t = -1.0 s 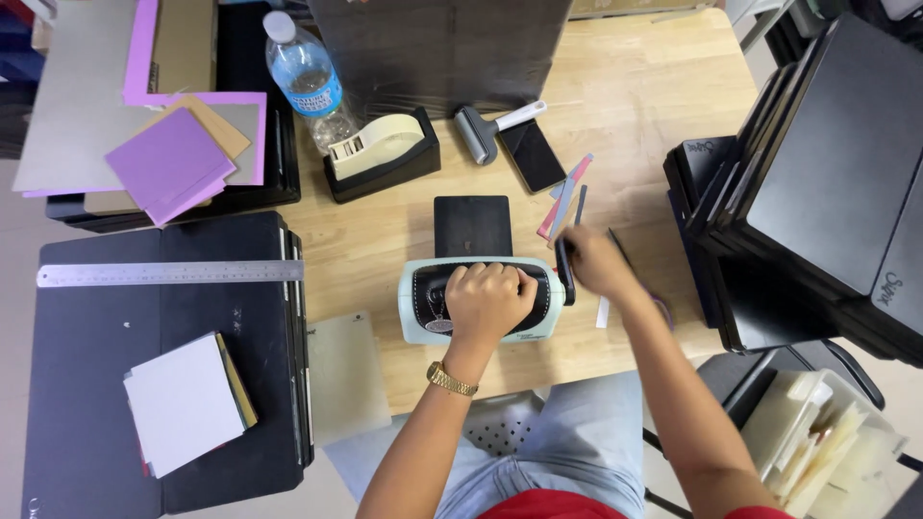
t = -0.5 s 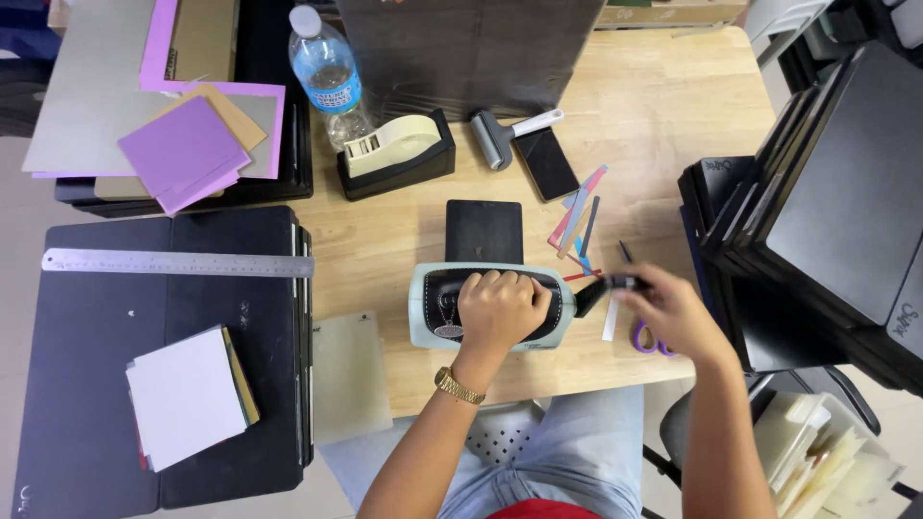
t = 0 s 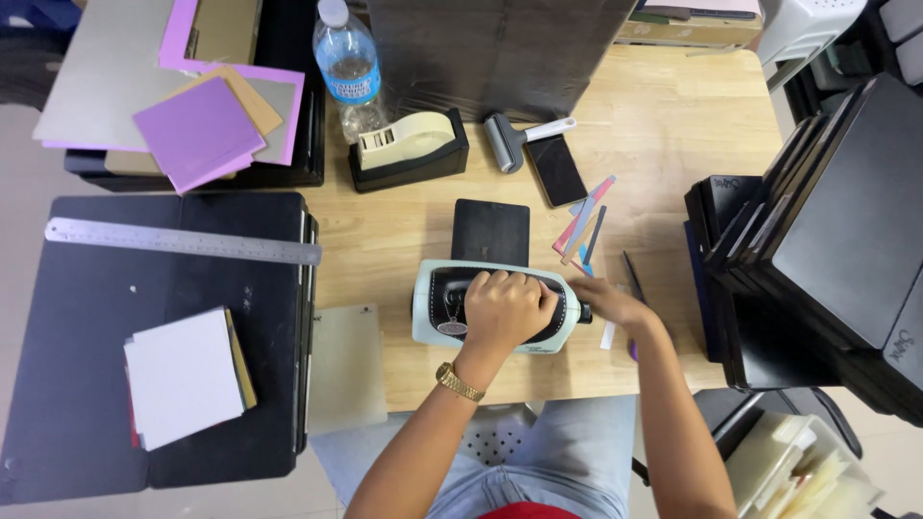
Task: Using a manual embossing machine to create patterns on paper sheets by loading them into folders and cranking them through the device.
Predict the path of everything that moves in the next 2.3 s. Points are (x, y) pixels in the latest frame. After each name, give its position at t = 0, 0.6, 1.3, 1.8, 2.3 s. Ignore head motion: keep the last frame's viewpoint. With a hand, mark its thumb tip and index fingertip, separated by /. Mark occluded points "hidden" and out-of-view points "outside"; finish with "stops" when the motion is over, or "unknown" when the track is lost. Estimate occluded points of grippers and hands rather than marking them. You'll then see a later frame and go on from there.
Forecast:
mint and black embossing machine: (495, 307) (491, 327) (466, 238) stops
black folding plates: (490, 235) (573, 199) (572, 400) (529, 389) (508, 373)
left hand: (537, 284)/(527, 301) (540, 323)/(527, 336) (548, 243)/(525, 210) (563, 420)/(500, 333) (507, 373)/(465, 324)
right hand: (561, 284)/(554, 280) (595, 200)/(596, 190) (592, 383)/(593, 363) (554, 364)/(542, 354) (544, 361)/(553, 345)

